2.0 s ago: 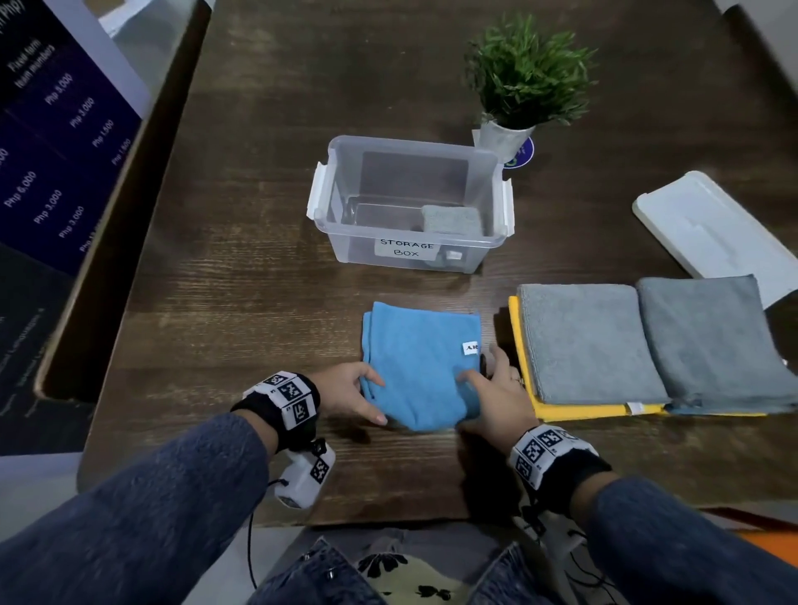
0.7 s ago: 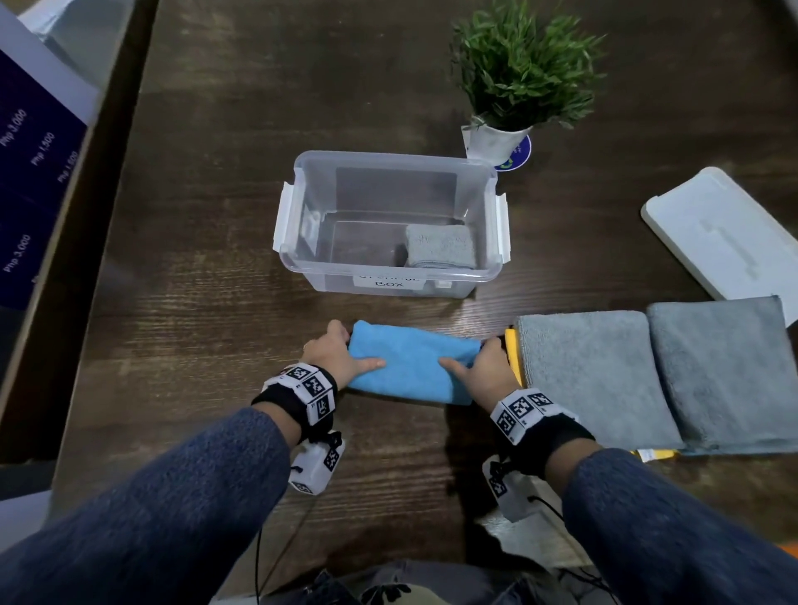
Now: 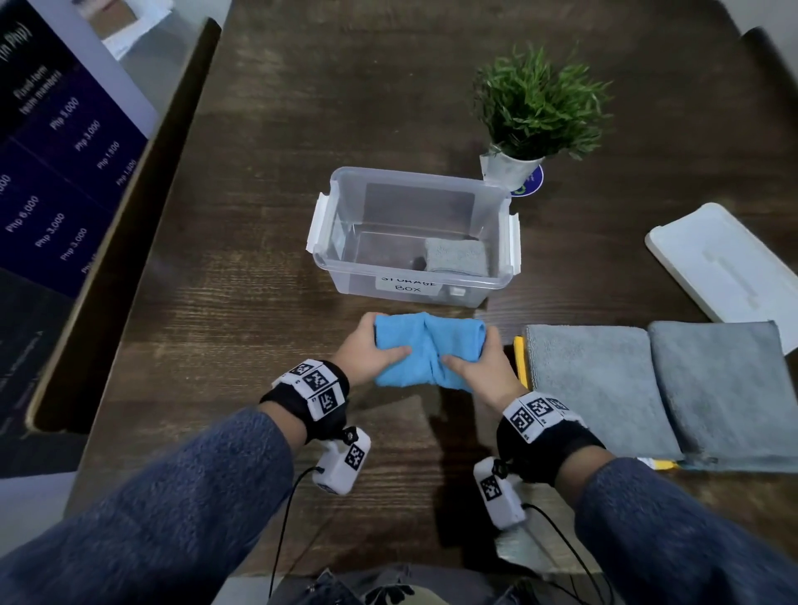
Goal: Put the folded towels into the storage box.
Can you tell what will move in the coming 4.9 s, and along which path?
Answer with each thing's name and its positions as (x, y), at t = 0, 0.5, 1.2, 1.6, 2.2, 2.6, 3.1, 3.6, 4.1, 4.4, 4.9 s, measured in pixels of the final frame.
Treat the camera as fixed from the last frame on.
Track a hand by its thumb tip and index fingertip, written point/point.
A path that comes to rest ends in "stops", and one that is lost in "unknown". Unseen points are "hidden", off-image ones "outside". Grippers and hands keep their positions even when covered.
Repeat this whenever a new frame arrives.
blue towel: (428, 351) (421, 337) (437, 307) (470, 228) (462, 253) (456, 256) (451, 266) (458, 252) (462, 246) stops
left hand: (408, 348)/(390, 322) (418, 293)/(429, 305) (432, 276)/(445, 279) (467, 213)/(457, 192) (460, 245)/(453, 235) (459, 246)/(432, 221) (446, 271)/(438, 258) (453, 249)/(440, 241) (522, 295)/(504, 287) (566, 360)/(529, 327) (580, 360)/(570, 347)
right hand: (441, 356)/(466, 327) (435, 316)/(423, 296) (459, 297)/(446, 294) (484, 214)/(496, 195) (470, 249)/(472, 209) (472, 266)/(461, 229) (465, 265)/(462, 257) (473, 256)/(464, 216) (585, 350)/(615, 317) (602, 383)/(643, 354) (613, 369)/(635, 349)

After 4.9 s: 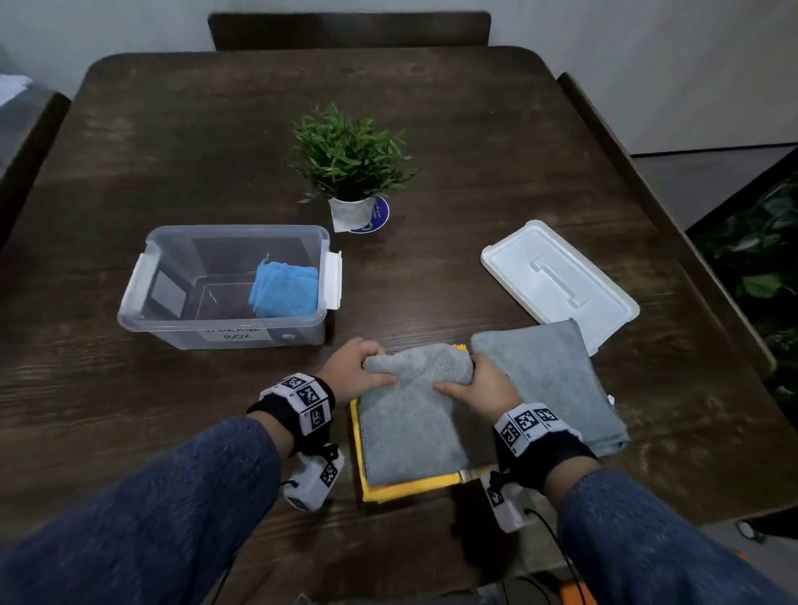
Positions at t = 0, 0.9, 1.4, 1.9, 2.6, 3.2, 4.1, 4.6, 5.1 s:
gray towel: (419, 412) (258, 414) (234, 456) (229, 459) (231, 490) (246, 488) (180, 453) (188, 441) (209, 403)
left hand: (396, 383)/(383, 372) (211, 400)/(220, 379) (187, 434)/(185, 425) (173, 434)/(174, 424) (175, 544)/(176, 530) (235, 475)/(224, 428) (157, 373)/(216, 413) (186, 435)/(191, 401) (204, 414)/(214, 369)
right hand: (434, 385)/(461, 362) (302, 398)/(326, 339) (281, 438)/(302, 388) (288, 427)/(289, 410) (282, 524)/(281, 505) (266, 478)/(293, 446) (168, 473)/(180, 429) (190, 418)/(235, 381) (209, 380)/(226, 366)

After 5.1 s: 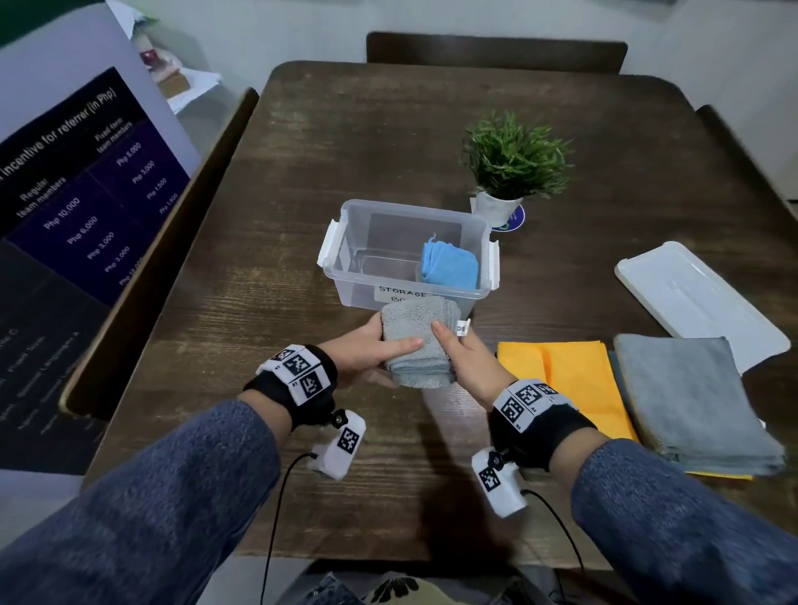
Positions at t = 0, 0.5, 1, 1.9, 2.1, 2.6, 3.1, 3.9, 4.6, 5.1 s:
gray towel: (419, 339) (455, 235) (450, 256) (440, 271) (441, 266) (466, 244) (471, 230) (454, 250) (452, 270) (444, 286)
left hand: (428, 344)/(415, 315) (445, 237)/(434, 231) (446, 259)/(429, 257) (442, 277)/(428, 262) (445, 270)/(429, 260) (476, 233)/(450, 217) (480, 235)/(447, 228) (425, 207)/(430, 251) (445, 291)/(432, 278) (442, 306)/(428, 294)
right hand: (429, 319)/(423, 315) (476, 239)/(496, 217) (463, 251)/(472, 222) (444, 289)/(449, 260) (444, 282)/(448, 249) (522, 279)/(524, 261) (534, 292)/(536, 266) (457, 258)/(460, 245) (460, 279)/(456, 245) (462, 290)/(467, 286)

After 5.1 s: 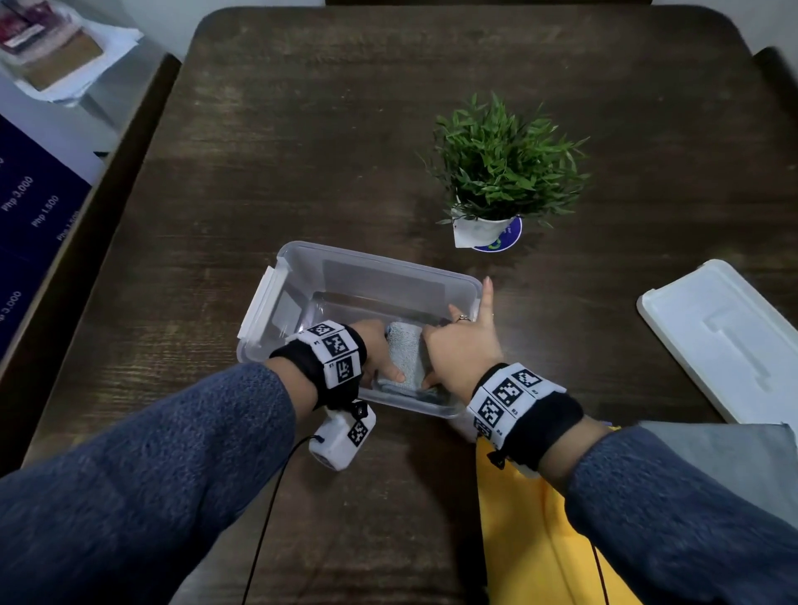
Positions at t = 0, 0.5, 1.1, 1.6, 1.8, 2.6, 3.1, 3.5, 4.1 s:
gray towel: (407, 357) (417, 354) (418, 355) (415, 372) (416, 367) (422, 370) stops
yellow towel: (549, 530) (549, 530) (549, 530) (549, 530) (549, 530) (549, 530) (549, 530) (555, 524) (534, 524)
left hand: (404, 388)/(390, 358) (400, 378)/(406, 362) (409, 366)/(401, 327) (399, 400)/(404, 357) (405, 388)/(405, 349) (433, 360)/(399, 303) (533, 505)/(491, 509) (536, 555)/(499, 512) (538, 517)/(532, 468)
right hand: (430, 364)/(438, 353) (424, 373)/(422, 309) (421, 366)/(422, 310) (417, 403)/(430, 342) (417, 396)/(421, 329) (453, 381)/(464, 321) (579, 504)/(620, 448) (570, 550)/(595, 494) (583, 504)/(622, 413)

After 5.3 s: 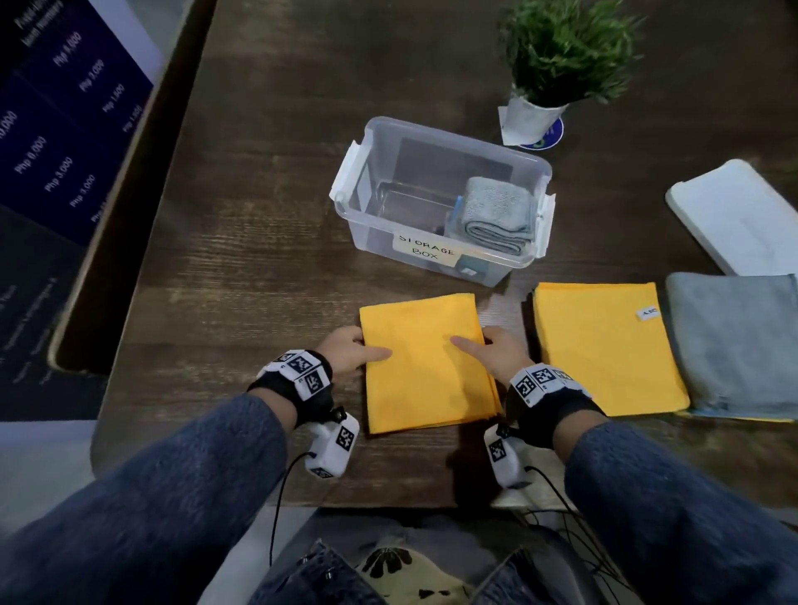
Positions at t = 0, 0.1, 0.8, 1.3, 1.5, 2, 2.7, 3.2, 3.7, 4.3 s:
yellow towel: (426, 362) (427, 360) (425, 373) (432, 379) (431, 384) (437, 379) (436, 356) (435, 355) (421, 331) (400, 344)
left hand: (391, 350)/(382, 343) (387, 340)/(380, 337) (382, 344)/(379, 348) (396, 387)/(375, 372) (394, 368)/(364, 355) (406, 369)/(403, 353) (412, 391)/(395, 367) (404, 378)/(390, 370) (369, 297)/(361, 308) (369, 316)/(338, 295)
right hand: (453, 336)/(463, 344) (454, 334)/(466, 340) (461, 360)/(467, 362) (457, 355)/(474, 329) (457, 358)/(492, 327) (469, 332)/(499, 339) (473, 333)/(489, 337) (477, 342)/(490, 335) (448, 359)/(483, 280) (447, 358)/(464, 346)

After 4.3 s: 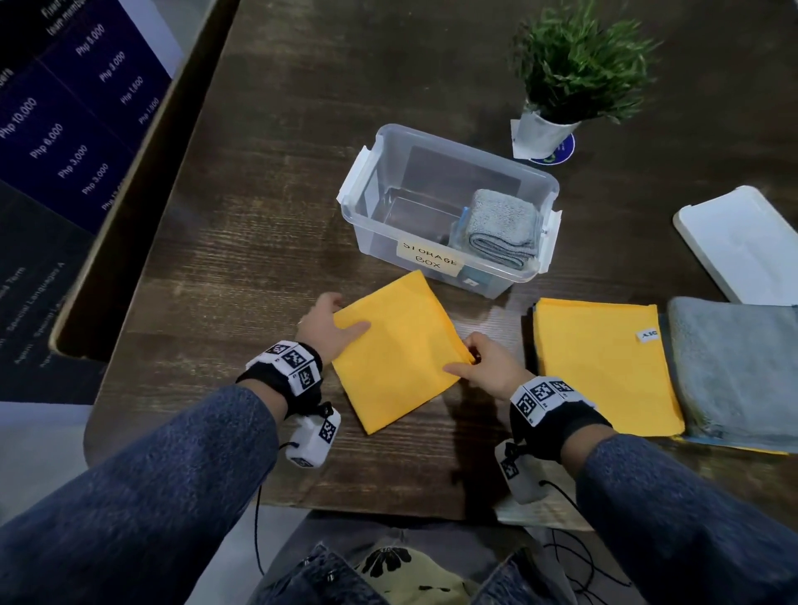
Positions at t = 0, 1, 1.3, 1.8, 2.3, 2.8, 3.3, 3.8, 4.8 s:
yellow towel: (398, 351) (402, 296) (394, 329) (398, 352) (397, 342) (399, 349) (389, 327) (371, 314) (436, 183)
left hand: (368, 321)/(340, 298) (353, 304)/(321, 252) (346, 367)/(355, 351) (362, 375)/(356, 365) (359, 337)/(343, 325) (382, 351)/(359, 342) (369, 293)/(382, 321) (378, 292)/(383, 303) (414, 189)/(397, 158)
right hand: (444, 368)/(462, 356) (447, 315)/(454, 299) (429, 362)/(443, 341) (439, 362)/(442, 347) (431, 318)/(447, 310) (421, 338)/(445, 316) (394, 318)/(410, 290) (371, 336)/(387, 297) (444, 193)/(468, 142)

